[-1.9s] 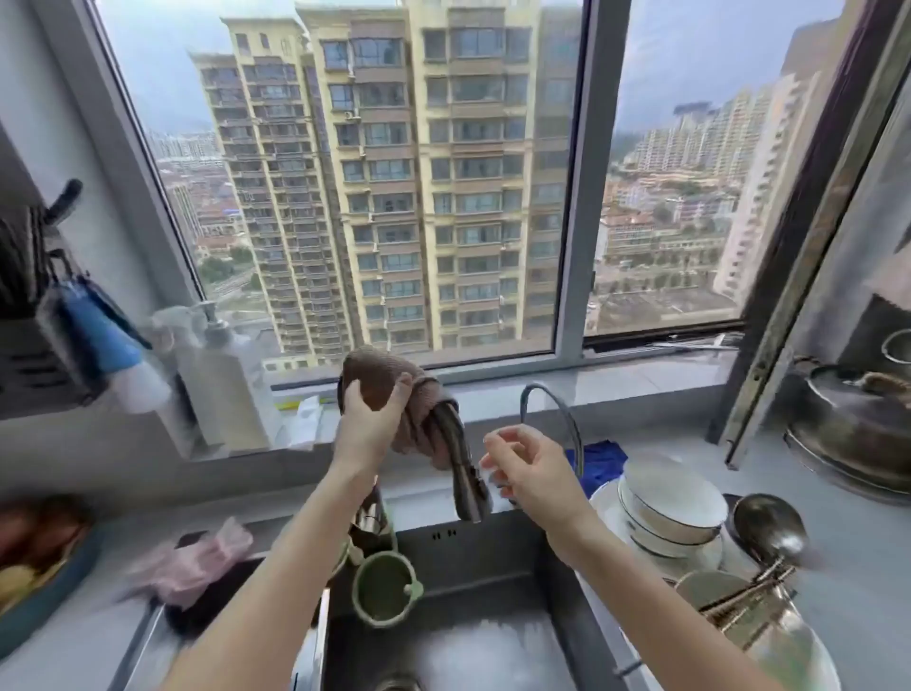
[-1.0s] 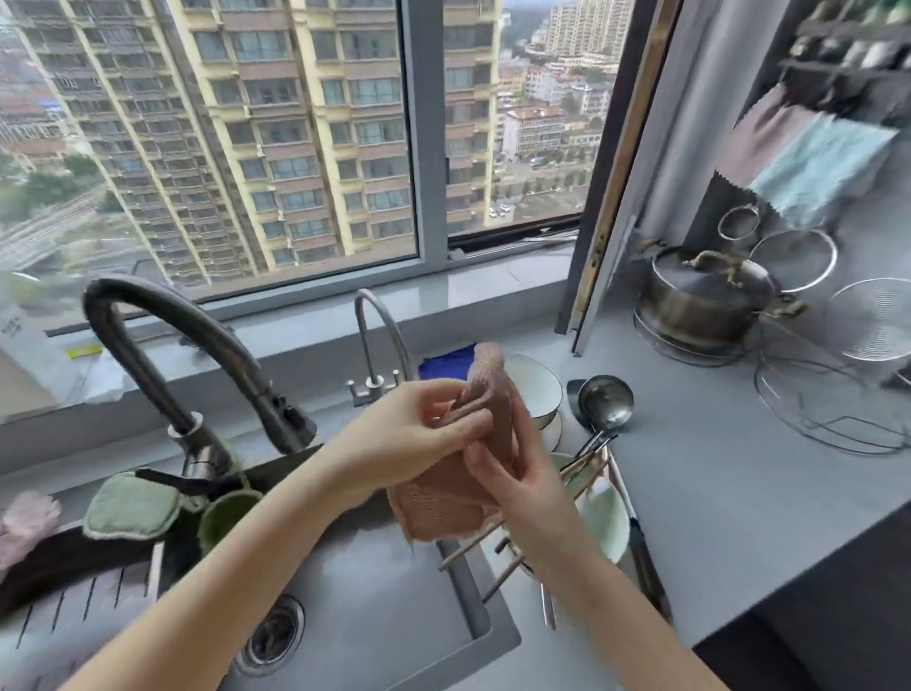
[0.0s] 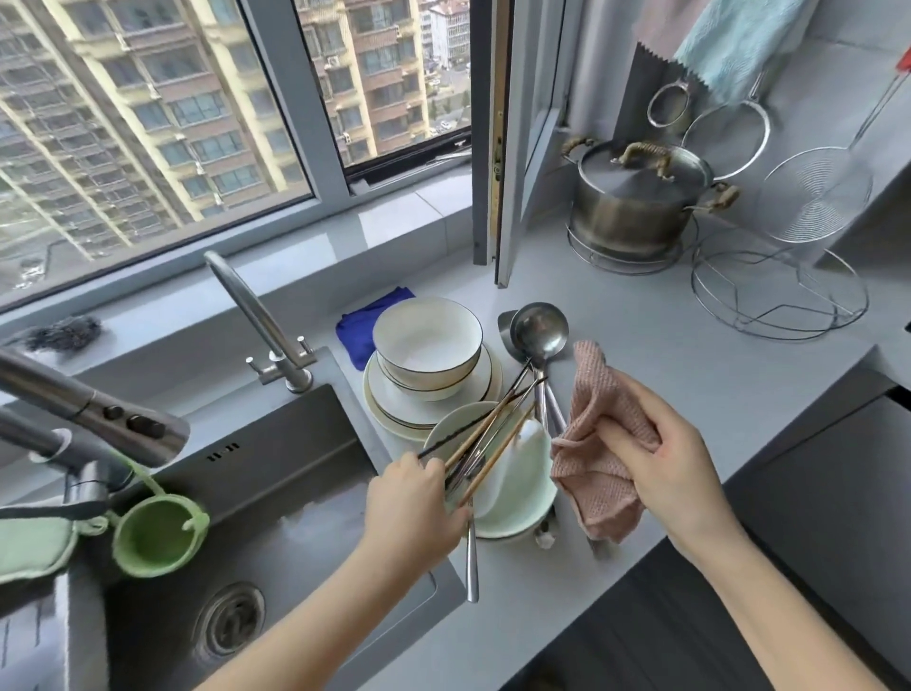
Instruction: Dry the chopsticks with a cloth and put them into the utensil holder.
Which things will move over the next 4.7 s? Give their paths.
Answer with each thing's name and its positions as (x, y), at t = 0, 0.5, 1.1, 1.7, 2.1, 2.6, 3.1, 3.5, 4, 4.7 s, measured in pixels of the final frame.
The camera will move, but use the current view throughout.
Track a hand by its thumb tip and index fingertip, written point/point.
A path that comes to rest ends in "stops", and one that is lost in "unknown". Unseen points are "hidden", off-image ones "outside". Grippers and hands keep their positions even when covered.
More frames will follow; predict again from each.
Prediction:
dusty pink waffle cloth: (595, 449) (576, 447) (428, 388) (290, 403) (240, 421) (44, 478) outside outside outside outside
brown wooden chopsticks: (484, 445) (469, 465) (390, 435) (203, 439) (96, 350) (41, 359) outside outside outside hidden
left hand: (469, 491)/(439, 473) (419, 536)/(426, 444) (360, 452)/(371, 479) (109, 462)/(117, 526) outside/(9, 485) (68, 553)/(93, 605) outside outside unknown
right hand: (594, 422)/(594, 371) (574, 424)/(581, 371) (446, 434)/(427, 366) (293, 385)/(285, 372) (244, 340)/(232, 346) (23, 445)/outside outside outside outside outside

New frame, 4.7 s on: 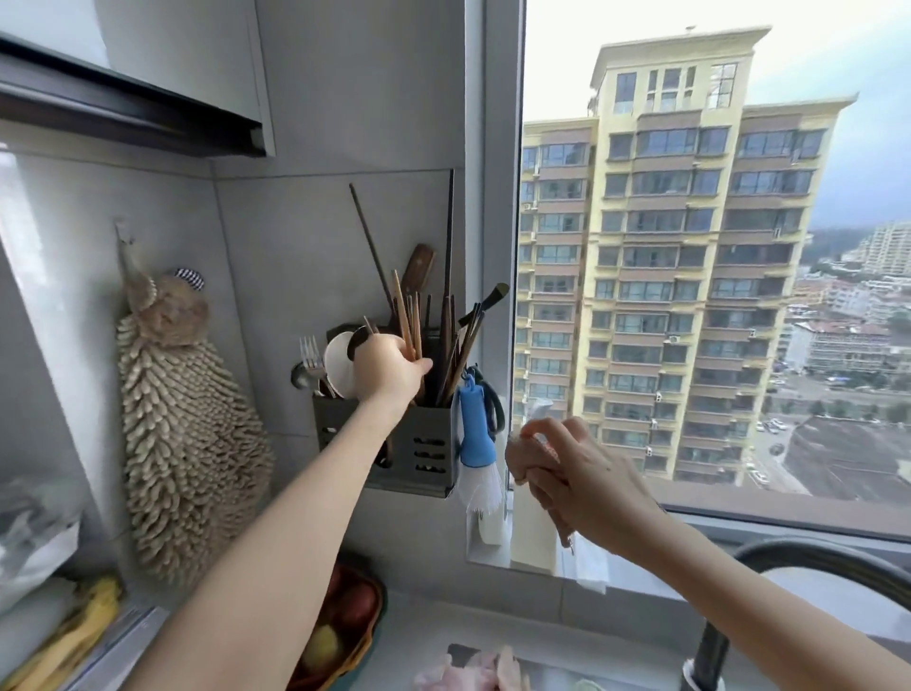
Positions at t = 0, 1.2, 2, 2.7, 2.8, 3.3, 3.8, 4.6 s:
dusty pink waffle cloth: (530, 459) hidden hidden outside outside outside outside outside
left hand: (429, 354)/(415, 363) outside outside outside outside outside outside outside

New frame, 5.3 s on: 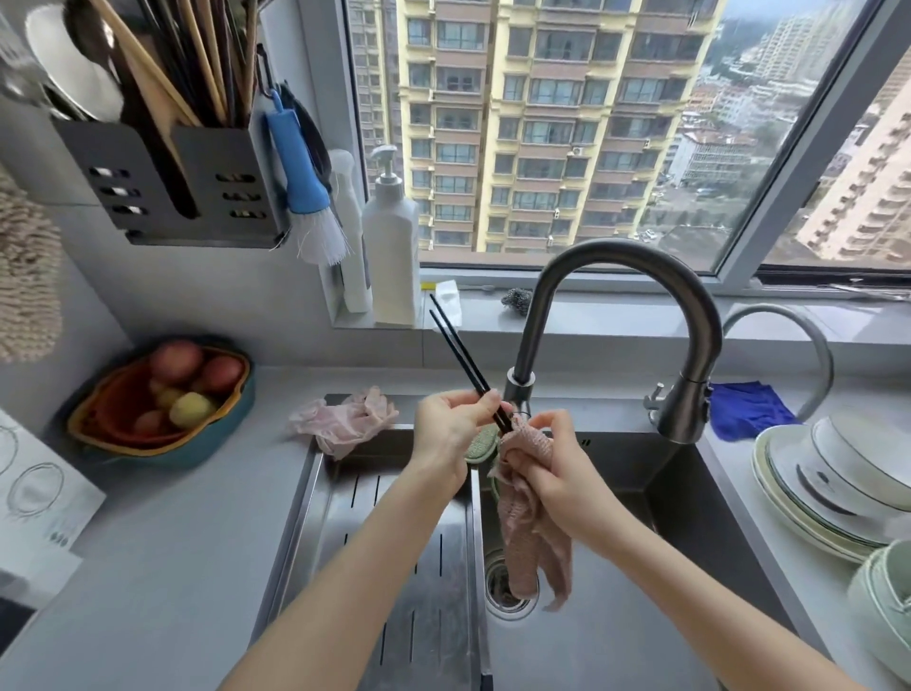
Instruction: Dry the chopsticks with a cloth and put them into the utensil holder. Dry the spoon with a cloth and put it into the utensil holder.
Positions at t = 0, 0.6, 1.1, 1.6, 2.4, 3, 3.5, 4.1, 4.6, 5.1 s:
dusty pink waffle cloth: (527, 506) (449, 280) (361, 208) (392, 235) (773, 467) outside outside outside (861, 547) (733, 510)
black chopsticks: (477, 378) (296, 184) outside (187, 15) hidden hidden hidden hidden hidden hidden
long metal spoon: outside outside outside outside outside outside outside outside (814, 473) (708, 500)
left hand: (498, 395)/(498, 399) (311, 177)/(296, 168) outside (223, 112)/(208, 98) (720, 217)/(757, 149) outside/(900, 575) (909, 574)/(899, 594) outside (748, 500)/(766, 524) (647, 512)/(666, 527)
right hand: (511, 453)/(523, 438) (417, 204)/(426, 182) (318, 122)/(320, 93) (359, 157)/(360, 130) (815, 395)/(796, 364) outside outside outside outside/(902, 474) (725, 467)/(767, 469)

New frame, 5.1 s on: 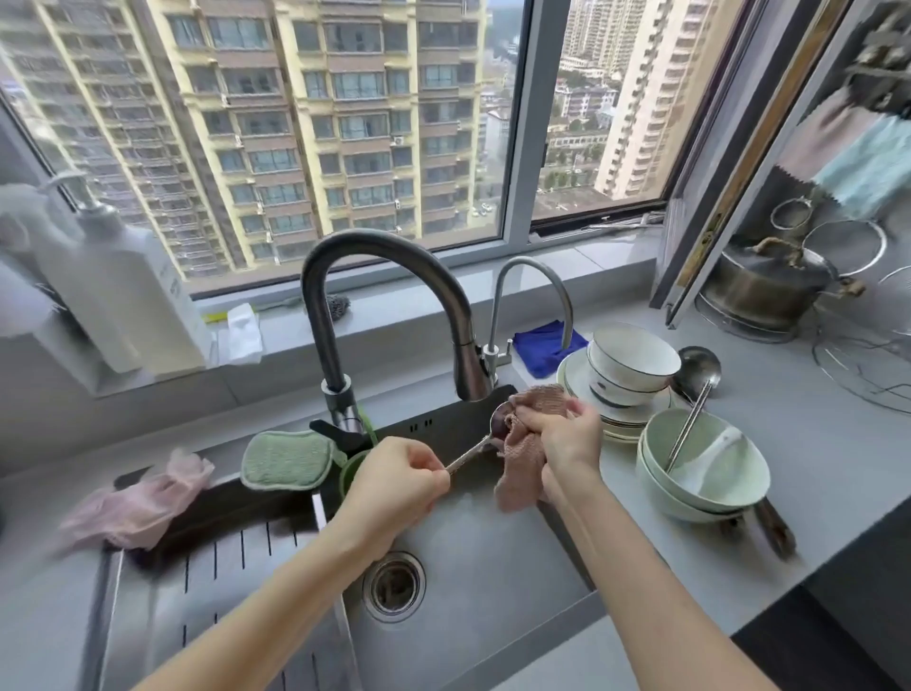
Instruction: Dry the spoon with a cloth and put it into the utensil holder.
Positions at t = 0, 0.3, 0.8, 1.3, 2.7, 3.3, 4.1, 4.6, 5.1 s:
dusty pink waffle cloth: (524, 445) (497, 453) (366, 518) (299, 474) outside (141, 388) (834, 530) (847, 488) (777, 431)
long metal spoon: (473, 452) (429, 423) (365, 488) (33, 425) outside outside stops
silver metal chopsticks: (689, 425) (689, 425) (689, 425) (689, 425) (689, 425) (689, 425) (689, 425) (710, 401) (698, 404)
left hand: (438, 480)/(449, 489) (400, 482)/(407, 489) (301, 405)/(300, 420) outside outside outside (678, 415)/(677, 430) (694, 425)/(697, 433) (706, 391)/(719, 390)
right hand: (508, 410)/(541, 399) (504, 401)/(496, 406) (333, 483)/(325, 468) (240, 446)/(242, 419) outside (73, 342)/(61, 271) (798, 471)/(808, 442) (812, 445)/(823, 422) (789, 379)/(800, 367)

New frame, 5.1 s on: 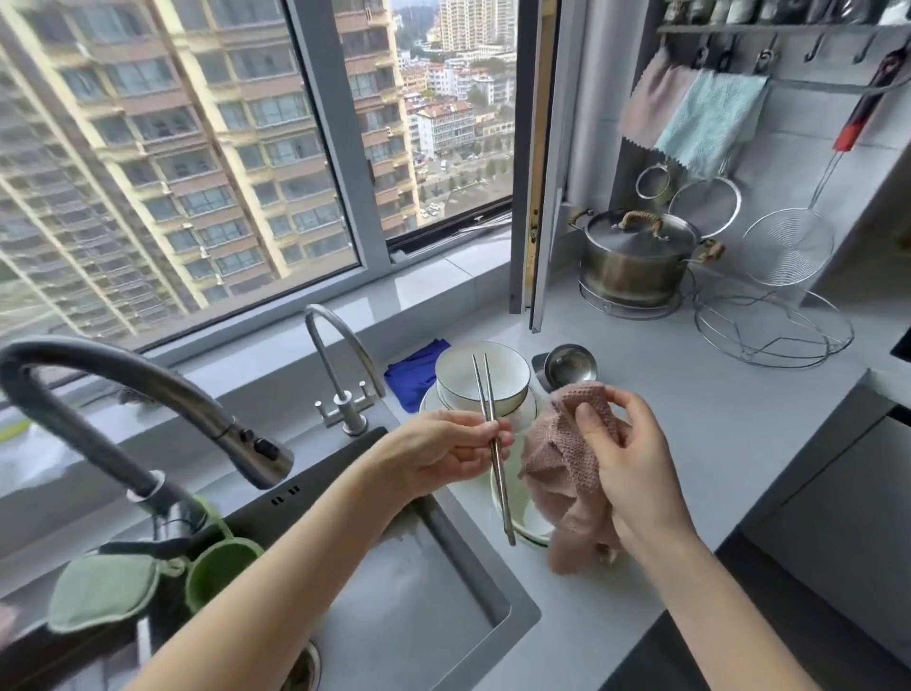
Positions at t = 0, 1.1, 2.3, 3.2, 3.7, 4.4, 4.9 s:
dusty pink waffle cloth: (569, 470) (182, 690) (198, 605) outside outside outside outside
silver metal chopsticks: (495, 449) (73, 563) outside outside outside hidden outside
left hand: (499, 433)/(512, 430) (153, 561)/(156, 569) outside outside outside unknown
right hand: (576, 405)/(584, 390) (148, 624)/(175, 590) (139, 590)/(165, 540) outside outside outside outside

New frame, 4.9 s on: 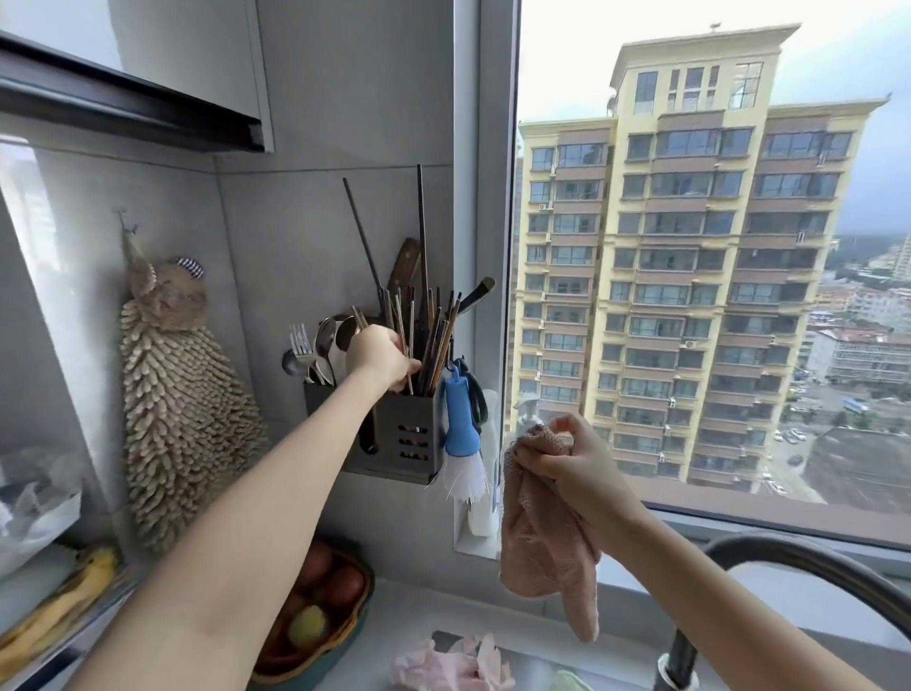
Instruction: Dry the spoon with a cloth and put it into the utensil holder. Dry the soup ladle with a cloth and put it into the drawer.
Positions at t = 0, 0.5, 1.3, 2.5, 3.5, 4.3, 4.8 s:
dusty pink waffle cloth: (545, 520) (580, 558) (631, 583) hidden hidden hidden hidden
silver metal chopsticks: (406, 335) (418, 349) (402, 335) hidden hidden hidden hidden
left hand: (422, 363)/(406, 362) (417, 353)/(416, 357) (408, 335)/(411, 340) outside outside unknown
right hand: (515, 451)/(534, 436) (549, 477)/(569, 463) (591, 483)/(614, 464) unknown

